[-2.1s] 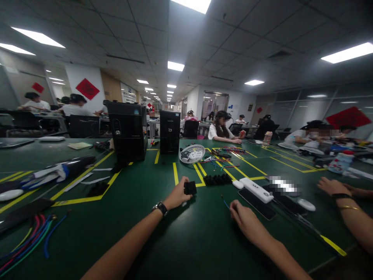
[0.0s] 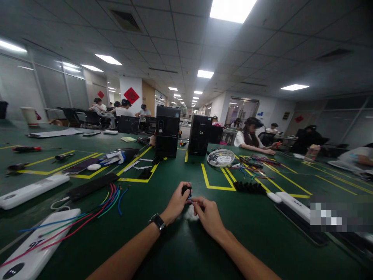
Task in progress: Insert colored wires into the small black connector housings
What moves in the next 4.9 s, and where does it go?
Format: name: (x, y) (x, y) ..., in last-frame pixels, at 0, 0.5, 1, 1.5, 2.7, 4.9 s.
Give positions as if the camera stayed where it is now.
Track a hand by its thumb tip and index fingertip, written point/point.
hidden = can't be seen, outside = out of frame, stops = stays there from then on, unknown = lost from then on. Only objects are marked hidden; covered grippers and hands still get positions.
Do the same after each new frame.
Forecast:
left hand: (190, 189)/(191, 187) (190, 187)/(192, 182) (191, 188)/(192, 180) (191, 188)/(189, 176) (181, 179)/(184, 178) unknown
right hand: (194, 202)/(189, 201) (194, 202)/(189, 209) (193, 205)/(188, 211) (194, 203)/(190, 200) (194, 198)/(193, 210) (191, 201)/(189, 211)

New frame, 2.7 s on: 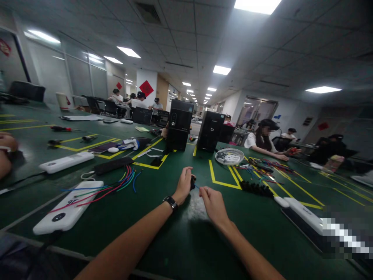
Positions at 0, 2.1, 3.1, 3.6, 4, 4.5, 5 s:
small black connector housing: (192, 182) hidden (193, 179) (191, 188) (182, 180) (169, 165) (168, 164)
blue wire: (198, 187) hidden (197, 187) (200, 185) (185, 173) (177, 171) (170, 169)
right hand: (202, 187)/(199, 198) (198, 190)/(195, 198) (197, 193)/(193, 201) (200, 190)/(201, 189) (183, 186)/(185, 177) (170, 168)/(173, 165) (169, 166)/(170, 162)

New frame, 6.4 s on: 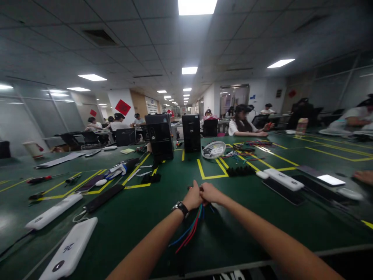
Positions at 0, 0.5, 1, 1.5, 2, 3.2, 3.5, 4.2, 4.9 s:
bunch of colored wires: (195, 222) (284, 216) (281, 213) (282, 217) (268, 199) stops
small black connector housing: hidden (233, 172) (233, 172) (225, 172) (196, 188) (180, 180) (182, 181) (183, 182) (185, 181)
red wire: hidden hidden hidden hidden hidden (208, 185) (210, 187) (214, 186) (216, 188)
left hand: (204, 199)/(198, 181) (277, 196)/(271, 181) (231, 175)/(225, 165) (227, 178)/(224, 169) (201, 194)/(194, 184) (182, 181)/(182, 174) (183, 181)/(184, 175) (185, 183)/(187, 175) (187, 186)/(187, 175)
right hand: (199, 194)/(199, 198) (271, 194)/(269, 195) (277, 190)/(278, 190) (248, 185)/(249, 185) (244, 171)/(244, 174) (183, 181)/(186, 183) (185, 182)/(187, 185) (185, 184)/(190, 186) (186, 182)/(192, 186)

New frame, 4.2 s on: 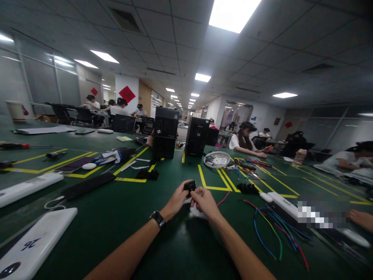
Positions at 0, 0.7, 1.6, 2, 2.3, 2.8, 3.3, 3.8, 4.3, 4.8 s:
small black connector housing: (190, 187) (192, 188) (183, 191) (180, 194) (180, 192) (177, 186) (179, 190) (176, 187) (174, 197) (177, 194)
red wire: (223, 200) (226, 202) (221, 203) (216, 205) (212, 205) (208, 201) (212, 201) (206, 204) (215, 206) (226, 202)
left hand: (190, 190)/(193, 181) (192, 193)/(192, 181) (184, 179)/(188, 184) (178, 179)/(183, 180) (177, 178)/(179, 176) (175, 178)/(173, 173) (177, 180)/(175, 176) (172, 178)/(169, 173) (176, 176)/(177, 187) (176, 200)/(180, 189)
right hand: (190, 190)/(194, 194) (192, 189)/(197, 195) (185, 201)/(184, 210) (186, 198)/(185, 205) (182, 199)/(181, 207) (180, 194)/(178, 202) (183, 198)/(180, 206) (180, 205)/(179, 214) (187, 200)/(185, 204) (202, 190)/(197, 191)

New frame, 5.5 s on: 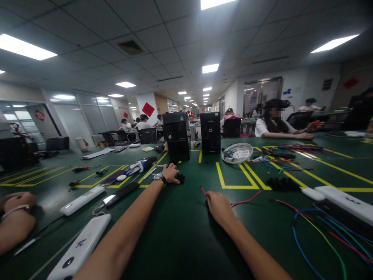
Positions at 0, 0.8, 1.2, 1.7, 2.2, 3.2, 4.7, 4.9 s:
red wire: (239, 203) (235, 202) (207, 198) (124, 223) (128, 217) (135, 207) stops
small black connector housing: hidden hidden hidden hidden (278, 187) (287, 186) (205, 212) (204, 209)
red wire: hidden hidden hidden hidden hidden (298, 197) (274, 192) (236, 217)
left hand: (180, 184)/(180, 176) (187, 180)/(188, 169) (205, 211)/(210, 217) (141, 191)/(141, 195) (146, 199)/(144, 197) (286, 181)/(283, 175) (213, 221)/(210, 194) (213, 217)/(210, 194)
right hand: (209, 197)/(207, 200) (207, 186)/(205, 187) (210, 180)/(205, 180) (202, 191)/(199, 191) (208, 204)/(204, 203) (301, 197)/(297, 196) (264, 204)/(261, 201) (245, 258)/(235, 244)

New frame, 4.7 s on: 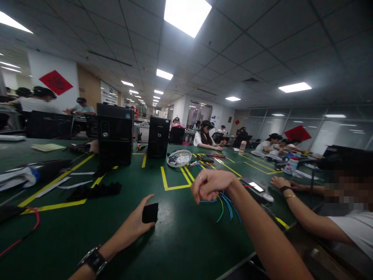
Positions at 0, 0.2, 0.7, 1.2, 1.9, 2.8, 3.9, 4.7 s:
small black connector housing: (150, 212) (150, 210) (138, 197) (136, 197) (134, 198) (135, 198) (137, 196) (139, 201)
red wire: (203, 183) (179, 207) (189, 224) (157, 192) (152, 197) (185, 222) (188, 222) (194, 219)
left hand: (155, 221)/(154, 196) (155, 217)/(154, 196) (142, 199)/(137, 186) (132, 196)/(135, 187) (136, 194)/(139, 187) (139, 192)/(143, 185) (143, 199)/(147, 186) (143, 201)/(149, 193)
right hand: (197, 192)/(195, 191) (183, 233)/(176, 229) (155, 195)/(150, 197) (158, 194)/(154, 194) (151, 199)/(145, 201) (143, 201)/(143, 210) (144, 199)/(147, 214) (146, 201)/(154, 216)

